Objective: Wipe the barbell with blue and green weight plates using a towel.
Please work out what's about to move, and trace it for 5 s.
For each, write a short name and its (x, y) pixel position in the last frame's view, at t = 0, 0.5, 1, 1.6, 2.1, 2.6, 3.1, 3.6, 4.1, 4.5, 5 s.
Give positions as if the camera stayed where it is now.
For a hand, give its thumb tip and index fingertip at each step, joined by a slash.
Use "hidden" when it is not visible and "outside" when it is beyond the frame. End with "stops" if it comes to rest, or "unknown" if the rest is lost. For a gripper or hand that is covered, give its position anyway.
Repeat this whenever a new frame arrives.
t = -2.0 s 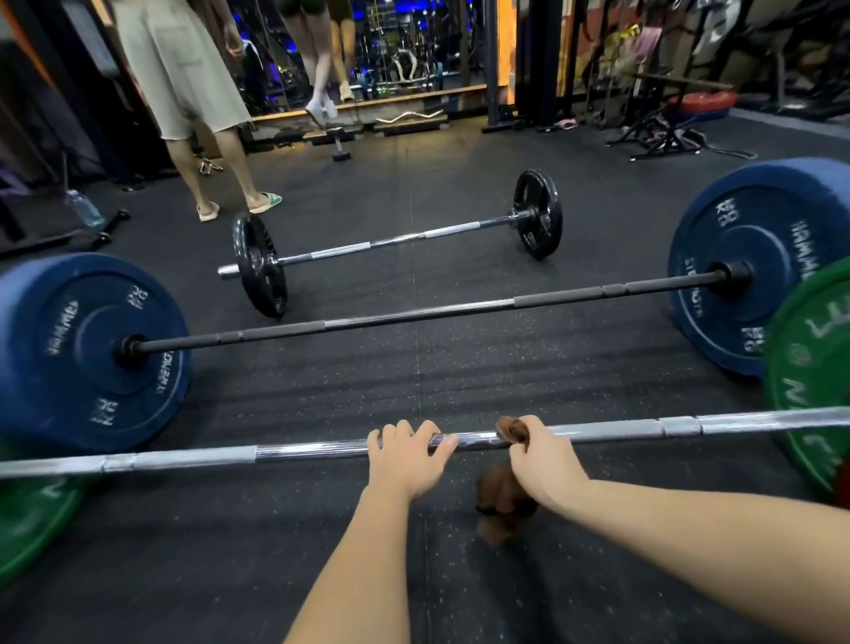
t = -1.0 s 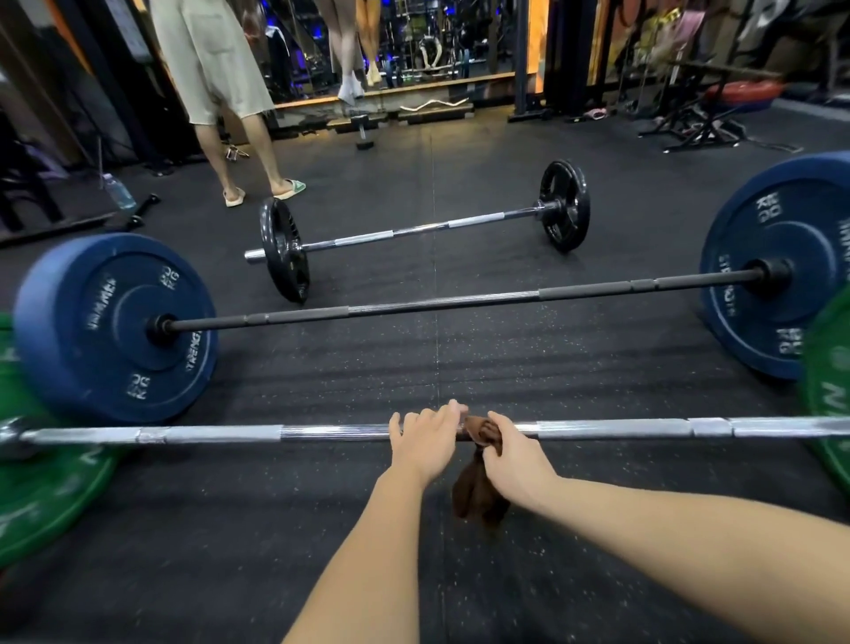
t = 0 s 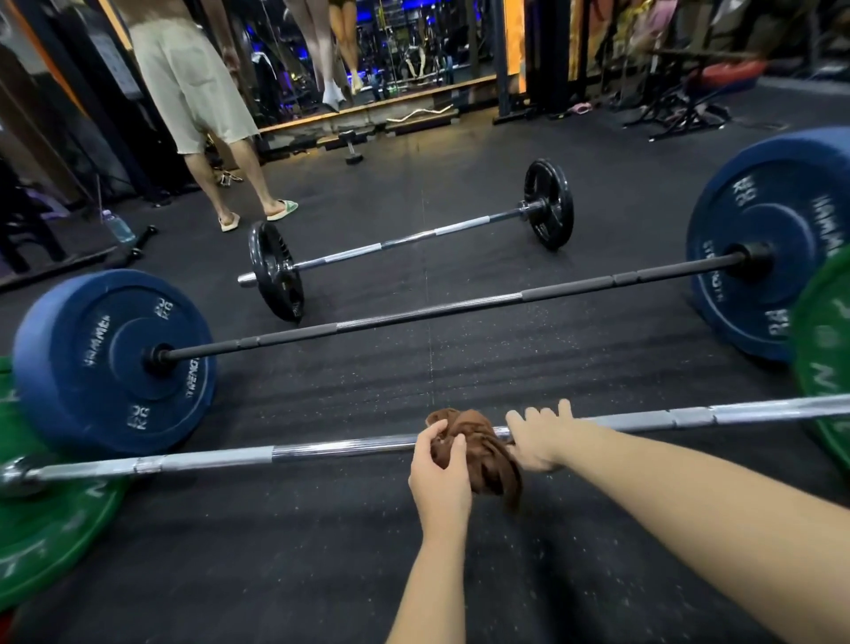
brown towel: (479, 451) (494, 436) (459, 465) (432, 466) (500, 460) (415, 455) (462, 476) (478, 484) (457, 476) (458, 442) (434, 483)
left hand: (457, 438)/(449, 422) (503, 435)/(479, 417) (434, 464)/(427, 436) (414, 469)/(405, 445) (478, 470)/(472, 440) (410, 470)/(402, 438) (437, 462)/(432, 418) (495, 457)/(450, 424) (445, 449)/(430, 430) (464, 450)/(447, 432) (406, 454)/(394, 433)
right hand: (508, 438)/(521, 421) (523, 440)/(515, 422) (513, 443)/(518, 429) (512, 442)/(518, 426) (525, 438)/(521, 431) (510, 439)/(519, 426) (512, 438)/(515, 424) (517, 438)/(517, 422) stops

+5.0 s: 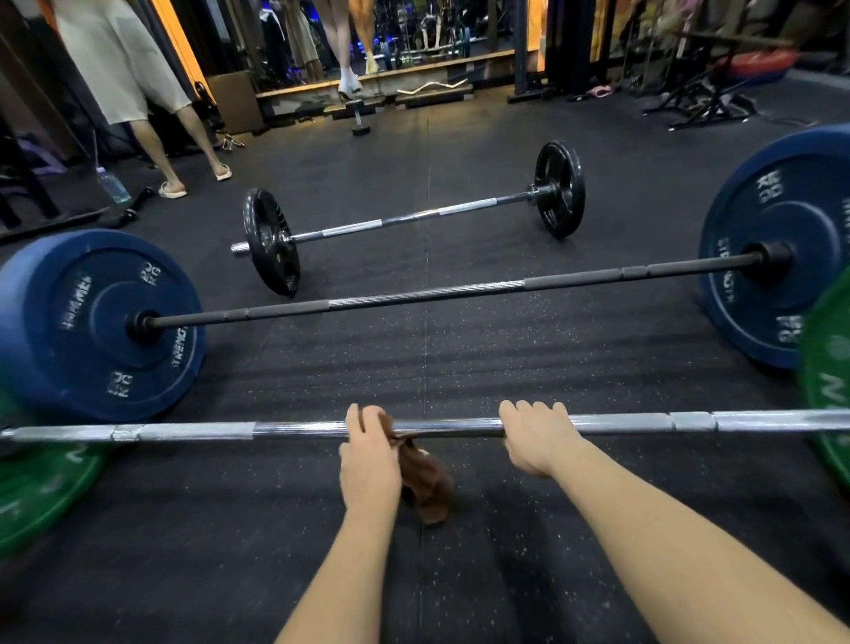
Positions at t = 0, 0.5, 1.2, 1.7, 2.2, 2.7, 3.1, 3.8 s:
brown towel: (418, 473) (447, 482) (385, 478) (341, 474) (329, 483) (370, 484) (312, 478) (321, 469)
left hand: (392, 441)/(380, 419) (442, 438)/(425, 419) (390, 446)/(376, 421) (345, 450)/(324, 424) (324, 447)/(312, 420) (367, 448)/(354, 422) (338, 447)/(325, 428) (340, 439)/(321, 419)
right hand: (512, 432)/(509, 419) (512, 432)/(510, 421) (405, 447)/(429, 427) (419, 446)/(427, 432) (434, 446)/(424, 437) (431, 450)/(426, 433) (437, 450)/(427, 433) (353, 440)/(364, 438)

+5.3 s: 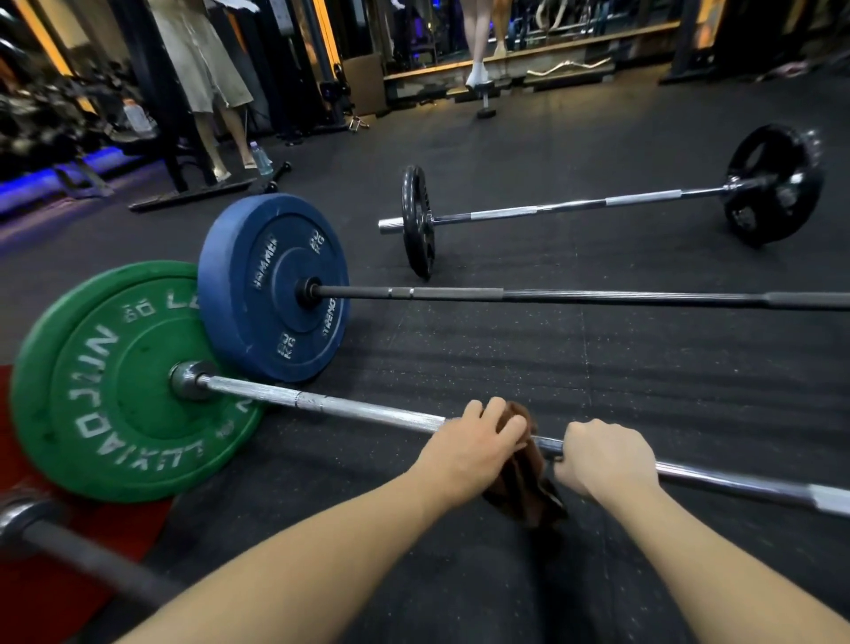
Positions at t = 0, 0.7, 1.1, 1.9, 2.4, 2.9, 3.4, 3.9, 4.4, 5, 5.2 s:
brown towel: (522, 471) (470, 458) (444, 460) (469, 470) (493, 469) (417, 450) (472, 467) (394, 436) (418, 463) (390, 450) (384, 444)
left hand: (517, 444)/(509, 429) (447, 446)/(456, 423) (428, 435)/(434, 418) (442, 449)/(456, 434) (478, 454)/(486, 438) (392, 452)/(409, 424) (446, 462)/(462, 433) (372, 449)/(382, 423) (384, 444)/(397, 422) (384, 423)/(369, 405) (381, 423)/(367, 400)
right hand: (558, 454)/(573, 456) (558, 450)/(575, 452) (561, 453)/(578, 457) (559, 454)/(576, 457) (561, 450)/(578, 455) (559, 452)/(575, 455) (560, 447)/(577, 452) (561, 450)/(576, 454) (562, 450)/(577, 455) (406, 447)/(439, 410) (418, 426)/(434, 421)

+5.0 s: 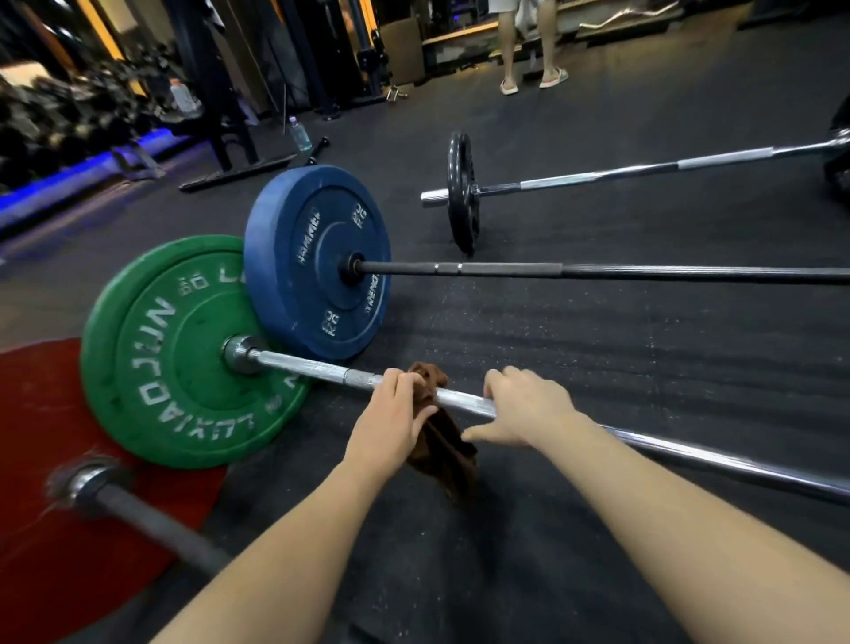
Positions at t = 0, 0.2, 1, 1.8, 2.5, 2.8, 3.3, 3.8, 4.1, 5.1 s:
brown towel: (441, 436) (435, 429) (444, 433) (371, 413) (340, 407) (345, 406) (339, 414) (358, 417) (332, 410) (301, 405)
left hand: (435, 407)/(420, 387) (431, 407)/(416, 382) (437, 409)/(417, 391) (348, 392)/(337, 403) (301, 383)/(296, 383) (331, 379)/(315, 378) (301, 383)/(292, 384) (336, 393)/(330, 389) (299, 383)/(288, 379) (281, 385)/(262, 377)
right hand: (461, 434)/(494, 395) (472, 412)/(488, 406) (475, 412)/(485, 410) (481, 418)/(491, 419) stops

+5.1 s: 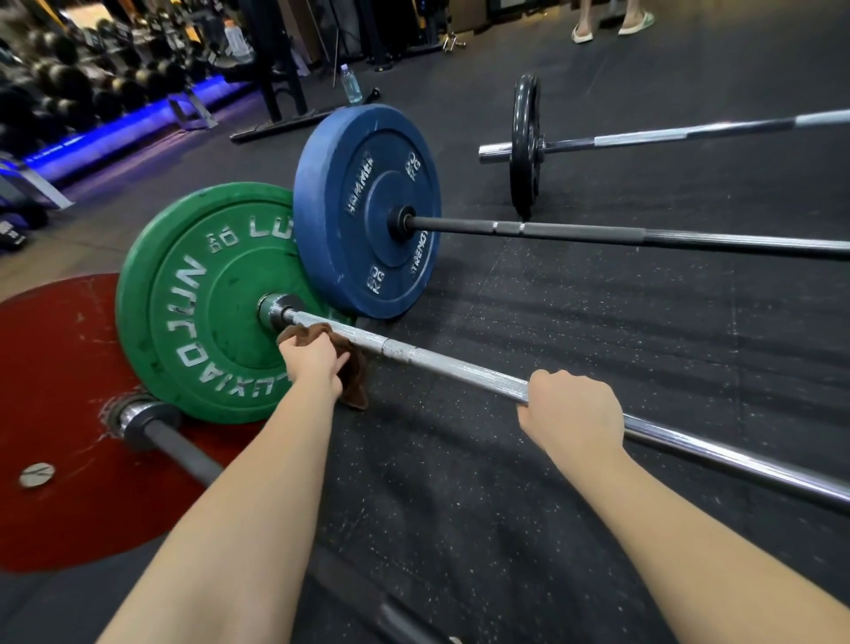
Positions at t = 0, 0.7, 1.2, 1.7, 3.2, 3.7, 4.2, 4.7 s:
brown towel: (343, 361) (317, 351) (348, 372) (362, 375) (347, 313) (346, 316) (355, 320) (349, 328)
left hand: (324, 338)/(305, 329) (315, 342)/(292, 334) (324, 346)/(302, 332) (335, 353)/(332, 342) (348, 317)/(354, 304) (344, 314)/(342, 306) (361, 300)/(355, 317) (370, 308)/(356, 322)

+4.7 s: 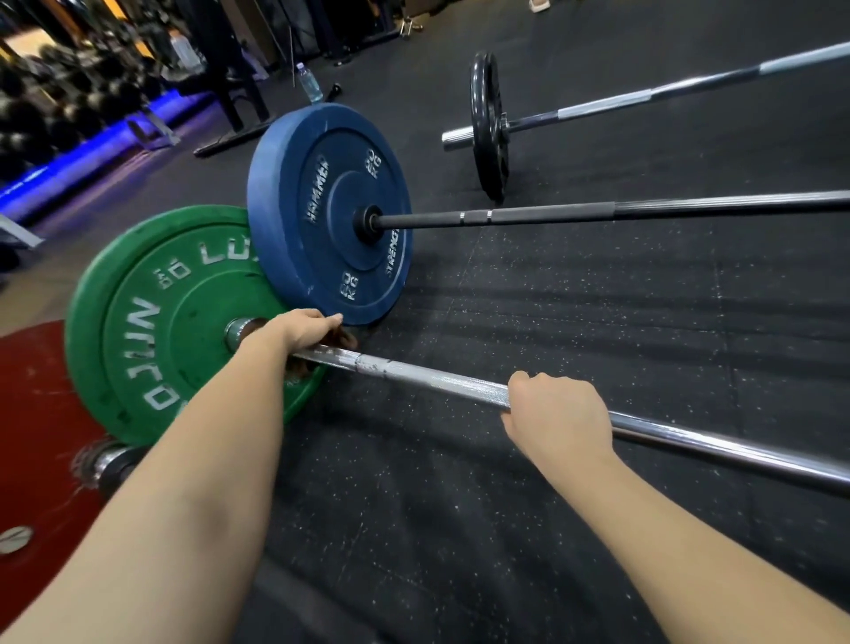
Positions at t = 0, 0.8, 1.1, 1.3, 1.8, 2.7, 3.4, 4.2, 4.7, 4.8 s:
brown towel: (323, 343) (342, 344) (350, 338) (337, 337) (373, 350) (365, 345) (394, 352) (404, 353) (370, 349) (373, 349)
left hand: (342, 318)/(330, 335) (359, 317)/(336, 336) (357, 331)/(341, 334) (342, 320)/(327, 332) (378, 326)/(363, 341) (366, 319)/(356, 336) (392, 328)/(385, 342) (400, 332)/(394, 347) (363, 324)/(358, 336) (364, 325)/(361, 340)

